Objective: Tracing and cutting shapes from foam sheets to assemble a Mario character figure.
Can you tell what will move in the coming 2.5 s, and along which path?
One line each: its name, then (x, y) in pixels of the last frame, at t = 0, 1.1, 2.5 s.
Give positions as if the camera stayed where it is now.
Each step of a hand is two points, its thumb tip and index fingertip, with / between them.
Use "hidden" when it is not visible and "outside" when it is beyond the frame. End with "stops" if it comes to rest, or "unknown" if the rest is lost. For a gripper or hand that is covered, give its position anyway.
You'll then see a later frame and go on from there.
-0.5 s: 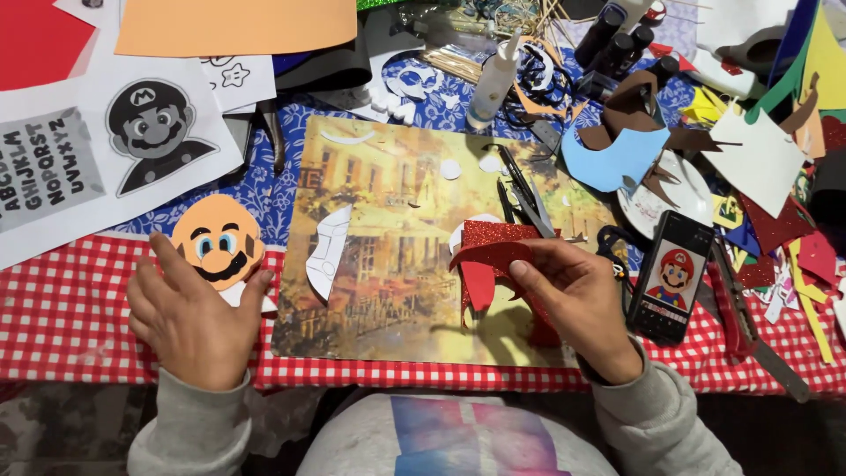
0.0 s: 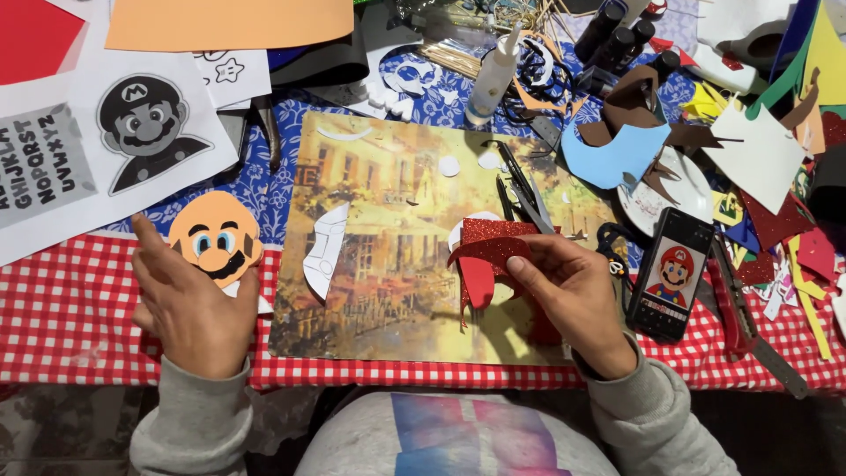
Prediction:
foam Mario face: (215, 239) (430, 278) (430, 280)
red glitter foam hat piece: (493, 250) (443, 238) (437, 243)
left hand: (255, 270)/(128, 222) (435, 317)/(398, 242) (435, 317)/(399, 251)
right hand: (515, 262)/(509, 244) (461, 236)/(453, 232) (452, 240)/(455, 236)

